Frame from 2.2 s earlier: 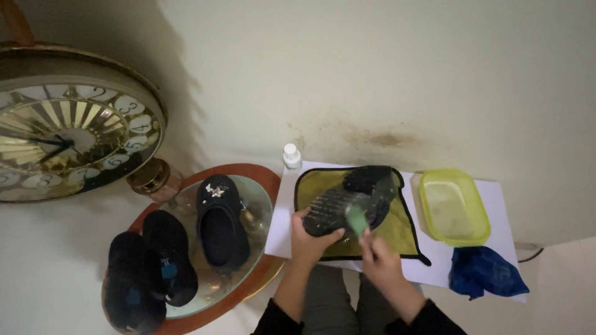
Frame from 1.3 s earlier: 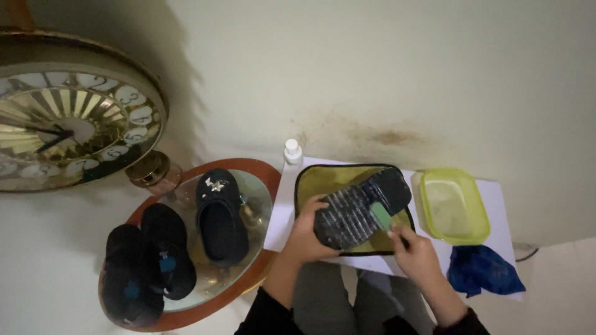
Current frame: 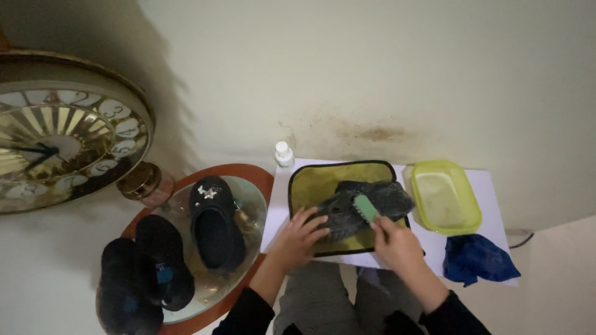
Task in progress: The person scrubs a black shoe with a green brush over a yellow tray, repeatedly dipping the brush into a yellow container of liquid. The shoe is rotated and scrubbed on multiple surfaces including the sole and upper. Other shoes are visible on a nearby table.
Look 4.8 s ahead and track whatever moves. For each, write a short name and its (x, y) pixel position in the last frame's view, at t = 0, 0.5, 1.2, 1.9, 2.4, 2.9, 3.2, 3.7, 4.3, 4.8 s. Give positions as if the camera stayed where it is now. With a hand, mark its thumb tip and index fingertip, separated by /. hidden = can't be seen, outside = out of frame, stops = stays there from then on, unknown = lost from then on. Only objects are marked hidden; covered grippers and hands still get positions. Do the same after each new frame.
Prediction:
black clog shoe: (361, 210) (360, 207) (359, 203) (358, 204) (361, 206) (365, 205) (365, 205) (355, 210) (340, 212) (339, 214)
green scrub brush: (366, 208) (359, 200) (398, 182) (398, 180) (382, 196) (404, 197) (393, 204) (454, 194) (426, 176) (379, 188)
left hand: (314, 249)/(330, 230) (337, 228)/(328, 219) (335, 225)/(338, 211) (338, 227)/(341, 214) (338, 228)/(341, 215) (338, 230)/(341, 215) (337, 230)/(340, 215) (329, 252)/(317, 201) (314, 201)/(295, 198) (316, 209)/(301, 199)
right hand: (372, 229)/(373, 224) (369, 229)/(368, 222) (402, 202)/(401, 197) (404, 198)/(404, 193) (390, 219)/(388, 214) (414, 217)/(413, 210) (401, 230)/(398, 222) (458, 211)/(460, 210) (428, 197)/(431, 193) (379, 207)/(381, 208)

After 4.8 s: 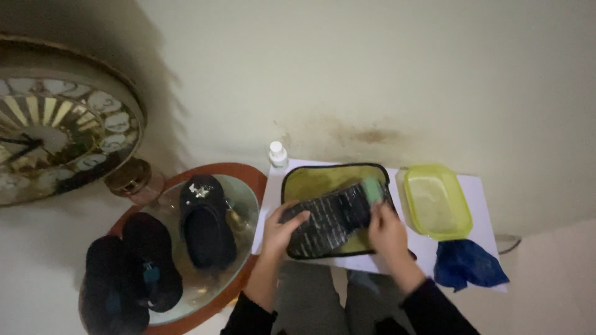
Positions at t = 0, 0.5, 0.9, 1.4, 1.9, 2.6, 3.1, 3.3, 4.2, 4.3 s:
green scrub brush: (373, 193) (373, 193) (374, 186) (356, 208) (391, 199) (392, 207) (374, 211) (371, 208) (356, 211) (367, 234)
right hand: (373, 213)/(375, 213) (379, 213)/(379, 212) (380, 206)/(380, 199) (361, 228)/(359, 223) (396, 217)/(398, 214) (393, 226)/(394, 229) (374, 233)/(378, 226) (370, 234)/(372, 222) (372, 245)/(366, 220) (381, 263)/(378, 242)

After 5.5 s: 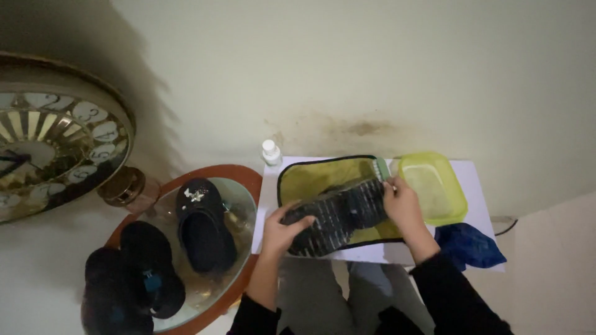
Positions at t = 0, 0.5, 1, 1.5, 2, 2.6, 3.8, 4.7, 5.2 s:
black clog shoe: (335, 216) (329, 212) (331, 211) (337, 213) (335, 208) (331, 203) (342, 203) (332, 203) (334, 208)
green scrub brush: (382, 170) (381, 196) (387, 188) (368, 191) (392, 187) (333, 219) (318, 227) (349, 202) (365, 191)
left hand: (315, 218)/(297, 201) (309, 209)/(293, 201) (311, 206)/(294, 199) (319, 227)/(302, 205) (318, 246)/(312, 228) (318, 243)/(278, 198) (326, 250)/(300, 196) (323, 239)/(278, 195) (317, 250)/(300, 209)
right hand: (387, 182)/(388, 180) (381, 212)/(381, 214) (390, 207)/(390, 202) (374, 212)/(375, 212) (398, 206)/(397, 199) (346, 240)/(342, 231) (337, 257)/(338, 252) (361, 229)/(359, 215) (368, 214)/(369, 212)

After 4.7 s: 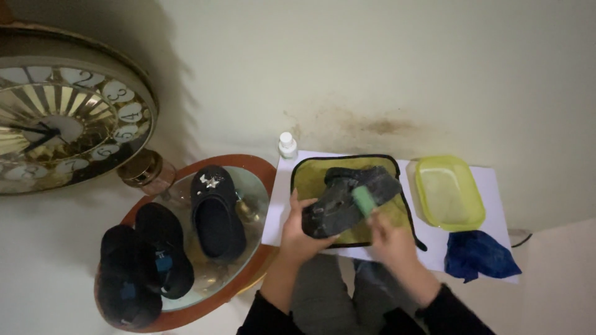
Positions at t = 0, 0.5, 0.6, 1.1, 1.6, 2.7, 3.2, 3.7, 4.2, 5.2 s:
black clog shoe: (349, 200) (350, 205) (352, 203) (348, 209) (347, 199) (351, 196) (347, 195) (328, 189) (360, 159) (376, 158)
green scrub brush: (364, 201) (382, 191) (400, 176) (387, 186) (395, 180) (343, 212) (454, 181) (432, 184) (447, 183) (396, 129)
left hand: (337, 236)/(294, 188) (330, 246)/(316, 204) (333, 245)/(319, 205) (331, 247)/(320, 209) (332, 236)/(314, 201) (334, 238)/(309, 193) (327, 231)/(315, 193) (394, 195)/(371, 158) (364, 195)/(337, 144) (393, 187)/(370, 141)
right hand: (375, 228)/(373, 215) (383, 215)/(384, 212) (406, 188)/(407, 186) (390, 205)/(390, 206) (402, 199)/(403, 190) (355, 239)/(351, 229) (455, 196)/(458, 193) (441, 196)/(442, 193) (454, 199)/(452, 193) (408, 163)/(409, 154)

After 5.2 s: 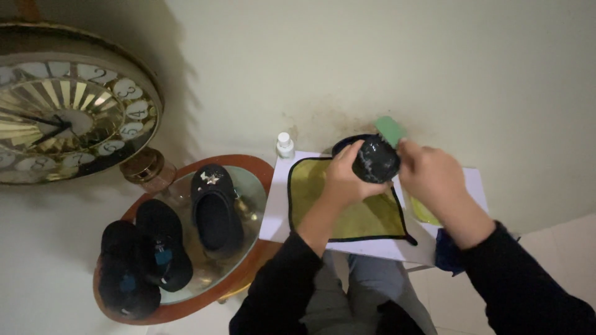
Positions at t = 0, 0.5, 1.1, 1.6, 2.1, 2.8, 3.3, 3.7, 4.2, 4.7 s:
black clog shoe: (371, 159) (380, 149) (380, 151) (381, 146) (376, 158) (372, 162) (365, 167) (362, 171) (352, 185) (351, 190)
green scrub brush: (389, 131) (372, 147) (361, 157) (364, 147) (399, 134) (393, 136) (366, 170) (387, 156) (371, 174) (370, 172)
left hand: (386, 186)/(364, 143) (392, 173)/(350, 138) (380, 171)/(346, 145) (383, 172)/(344, 147) (391, 183)/(343, 150) (389, 190)/(339, 149) (374, 204)/(356, 160) (375, 210)/(346, 162) (359, 227)/(342, 173) (356, 228)/(338, 183)
right hand: (400, 163)/(401, 155) (393, 186)/(383, 158) (378, 197)/(375, 167) (382, 180)/(380, 165) (416, 168)/(416, 158) (408, 154)/(410, 154) (390, 208)/(379, 175) (399, 178)/(396, 175) (388, 199)/(386, 192) (381, 191)/(386, 202)

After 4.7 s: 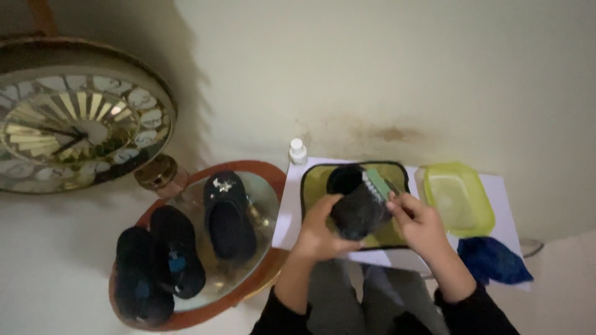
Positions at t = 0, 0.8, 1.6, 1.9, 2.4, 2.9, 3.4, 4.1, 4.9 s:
black clog shoe: (358, 205) (349, 190) (346, 191) (345, 190) (344, 198) (336, 193) (332, 194) (328, 198) (328, 203)
green scrub brush: (377, 184) (371, 192) (359, 200) (354, 216) (366, 186) (358, 167) (357, 204) (392, 205) (354, 204)
left hand: (363, 244)/(344, 197) (368, 217)/(336, 157) (348, 220)/(344, 175) (342, 218)/(336, 171) (349, 233)/(339, 185) (341, 219)/(331, 174) (334, 222)/(318, 180) (321, 228)/(299, 188) (324, 221)/(308, 191)
right hand: (390, 205)/(395, 216) (378, 218)/(384, 236) (370, 222)/(370, 233) (362, 243)/(367, 252) (373, 209)/(382, 227) (363, 187)/(364, 198) (360, 230)/(355, 234) (403, 223)/(405, 218) (352, 223)/(358, 238)

